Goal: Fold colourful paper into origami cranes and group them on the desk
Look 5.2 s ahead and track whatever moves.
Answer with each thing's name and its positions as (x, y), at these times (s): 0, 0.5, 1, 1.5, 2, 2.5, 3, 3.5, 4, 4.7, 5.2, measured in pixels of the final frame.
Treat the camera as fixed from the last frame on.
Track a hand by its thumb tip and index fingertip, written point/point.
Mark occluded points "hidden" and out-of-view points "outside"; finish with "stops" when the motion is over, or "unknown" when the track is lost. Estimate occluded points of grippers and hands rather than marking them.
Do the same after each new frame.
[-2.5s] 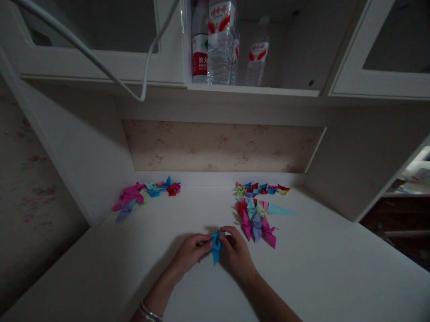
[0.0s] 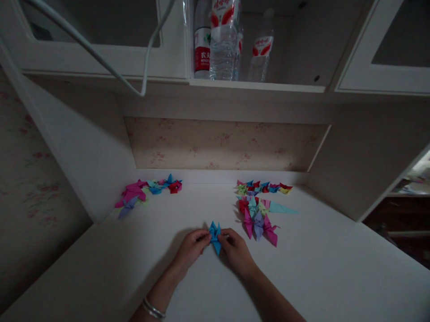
blue origami crane: (215, 237) (214, 235) (214, 234) (214, 234) (223, 230) (281, 206) (276, 214) stops
right hand: (219, 234)/(216, 236) (219, 233)/(217, 236) (219, 233)/(216, 236) (218, 233)/(216, 236) (229, 230)/(226, 232) (285, 208)/(283, 208) (283, 216)/(281, 216) (281, 215)/(278, 213) (288, 213)/(290, 213) (218, 242)/(210, 241) (218, 242)/(210, 238)

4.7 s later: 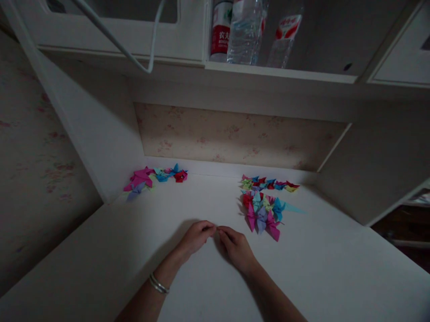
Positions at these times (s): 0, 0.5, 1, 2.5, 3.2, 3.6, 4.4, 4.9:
small red origami crane: (179, 177) (179, 177) (179, 177) (198, 196) (216, 227) stops
left hand: (217, 228)/(218, 233) (216, 224)/(217, 229) (184, 183)/(181, 180) (191, 196)/(194, 193) (207, 224)/(209, 224) (209, 224)/(210, 222) (210, 222)/(211, 222) (211, 225)/(212, 230)
right hand: (221, 230)/(213, 229) (221, 230)/(214, 227) (218, 232)/(212, 234) (222, 222)/(218, 224) (225, 225)/(222, 230) stops

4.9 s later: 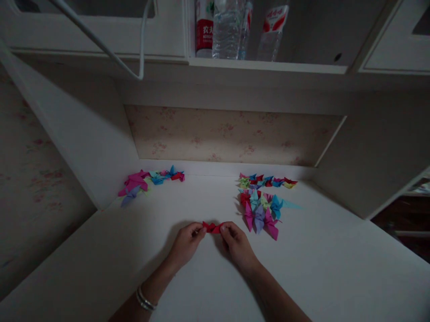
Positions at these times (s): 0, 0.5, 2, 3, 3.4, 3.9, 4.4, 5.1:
left hand: (206, 227)/(208, 233) (206, 226)/(208, 233) (206, 228)/(205, 236) (206, 228)/(206, 235) (205, 227)/(207, 234) (206, 226)/(205, 235) (206, 226)/(206, 234) (204, 224)/(201, 238)

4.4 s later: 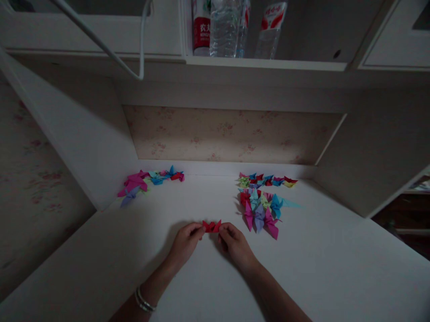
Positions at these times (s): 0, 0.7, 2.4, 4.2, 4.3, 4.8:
small red origami crane: (212, 227) (212, 227) (212, 228) (267, 187) (267, 187) (263, 189)
left hand: (205, 226)/(206, 234) (204, 224)/(201, 238) (205, 223)/(204, 226) (265, 183)/(266, 182) (265, 183)/(265, 182) (263, 183)/(261, 183)

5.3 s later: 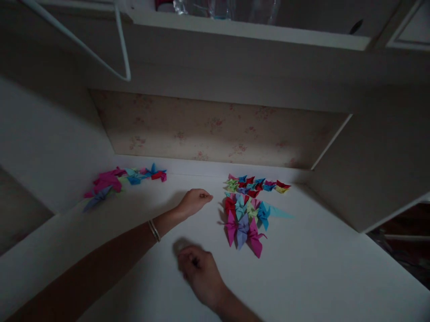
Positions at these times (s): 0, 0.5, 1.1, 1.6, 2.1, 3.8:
left hand: (213, 196)/(212, 201) (184, 238)/(187, 244) (180, 237)/(183, 242) (178, 237)/(181, 242) (178, 236)/(181, 242) (176, 225)/(178, 229)
right hand: (181, 256)/(176, 264) (184, 250)/(182, 253) (185, 252)/(184, 255) (185, 253)/(184, 256) (185, 254)/(185, 256) (89, 205)/(90, 201)

